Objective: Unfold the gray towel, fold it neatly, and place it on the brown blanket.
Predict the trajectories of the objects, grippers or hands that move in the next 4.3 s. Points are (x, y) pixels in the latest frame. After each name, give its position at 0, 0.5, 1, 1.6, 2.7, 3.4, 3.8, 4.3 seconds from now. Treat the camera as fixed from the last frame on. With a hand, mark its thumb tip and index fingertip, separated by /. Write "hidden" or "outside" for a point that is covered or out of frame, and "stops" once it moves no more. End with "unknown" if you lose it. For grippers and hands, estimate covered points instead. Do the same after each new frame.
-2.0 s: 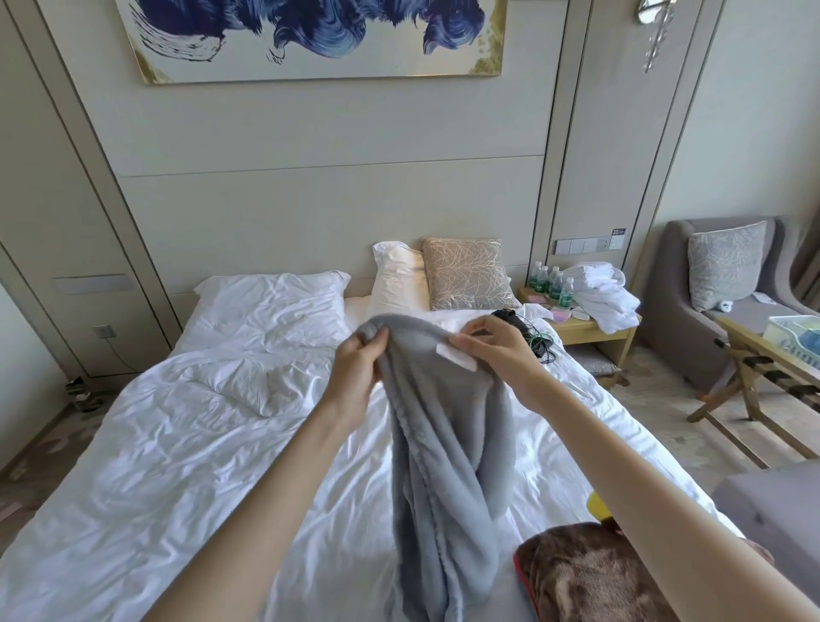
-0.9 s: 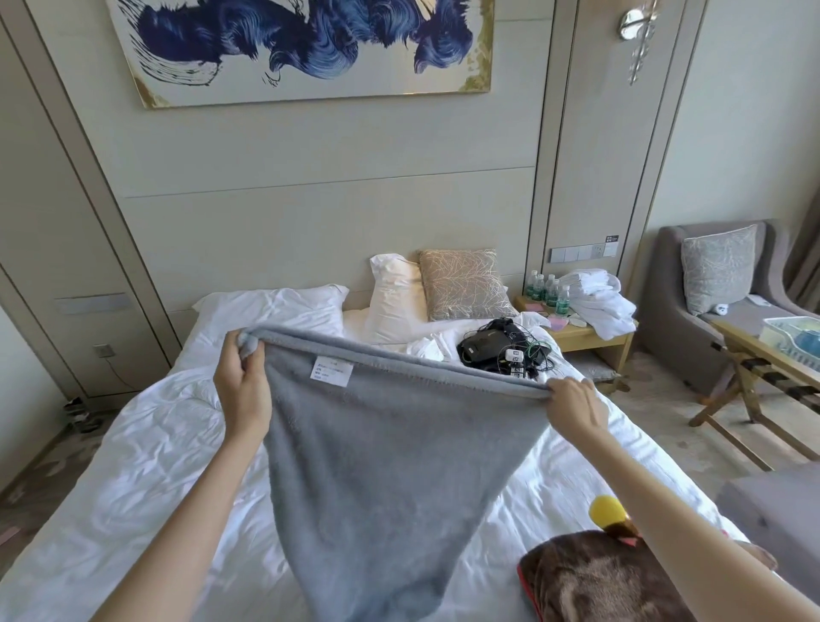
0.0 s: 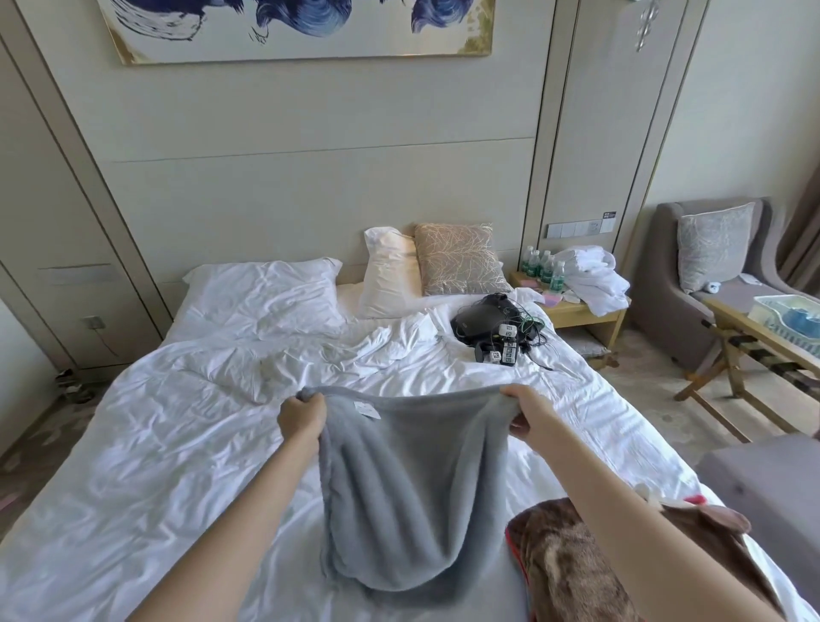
gray towel: (413, 487) (410, 487) (403, 456) (392, 422) (358, 328) (380, 483) (394, 562) (396, 575)
left hand: (310, 400)/(308, 406) (439, 367)/(426, 376) (388, 330)/(390, 328) (315, 278)/(318, 288) (279, 189)/(274, 196) (331, 552)/(327, 540) outside outside
right hand: (499, 395)/(503, 400) (442, 344)/(427, 370) (445, 374)/(446, 358) (458, 284)/(452, 280) (405, 183)/(421, 173) (450, 518)/(456, 497) outside outside

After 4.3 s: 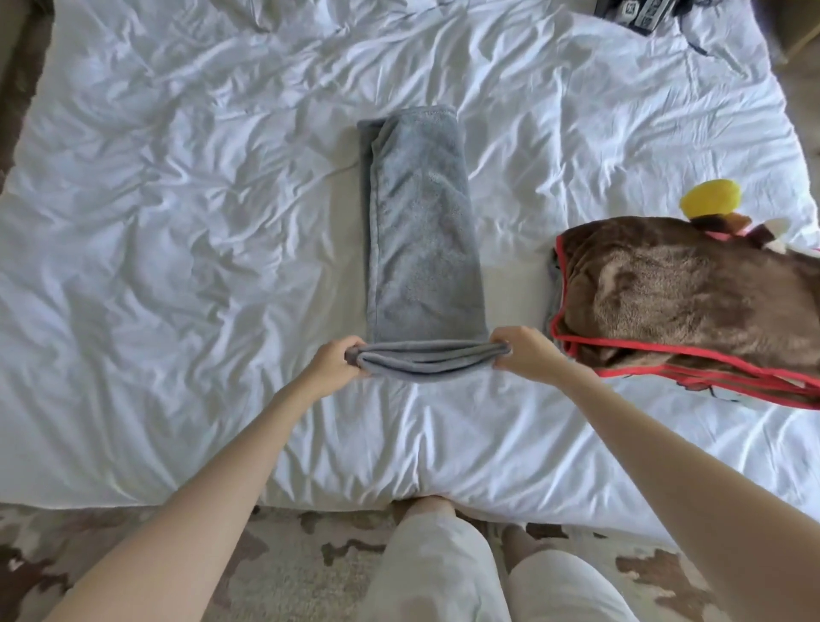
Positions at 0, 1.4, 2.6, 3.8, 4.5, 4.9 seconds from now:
gray towel: (423, 250) (417, 260) (415, 209) (744, 305) (688, 308) (688, 308)
left hand: (367, 370)/(367, 358) (375, 321)/(363, 331) (382, 175)/(375, 203) (722, 266)/(668, 257) (693, 278)/(694, 243) (675, 284)/(676, 252)
right hand: (497, 365)/(496, 358) (467, 330)/(482, 325) (444, 193)/(452, 211) outside (729, 285)/(751, 251) (710, 292)/(738, 258)

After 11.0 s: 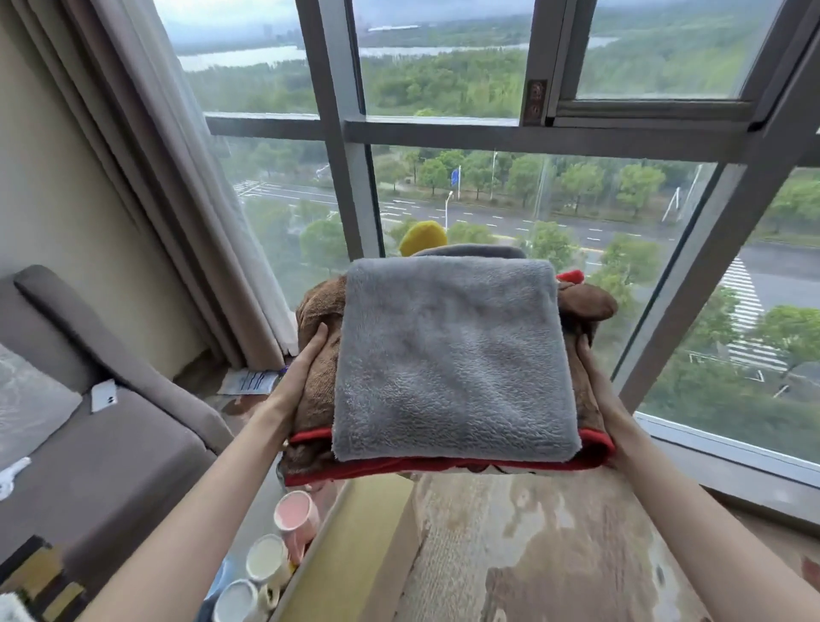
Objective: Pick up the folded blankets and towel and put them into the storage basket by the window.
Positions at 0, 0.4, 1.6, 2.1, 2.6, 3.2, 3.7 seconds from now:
gray towel: hidden (435, 275) (378, 292) (363, 336) (369, 333) stops
brown blanket with red trim: hidden (340, 303) (329, 312) (323, 341) (337, 333) (367, 329) (367, 329)

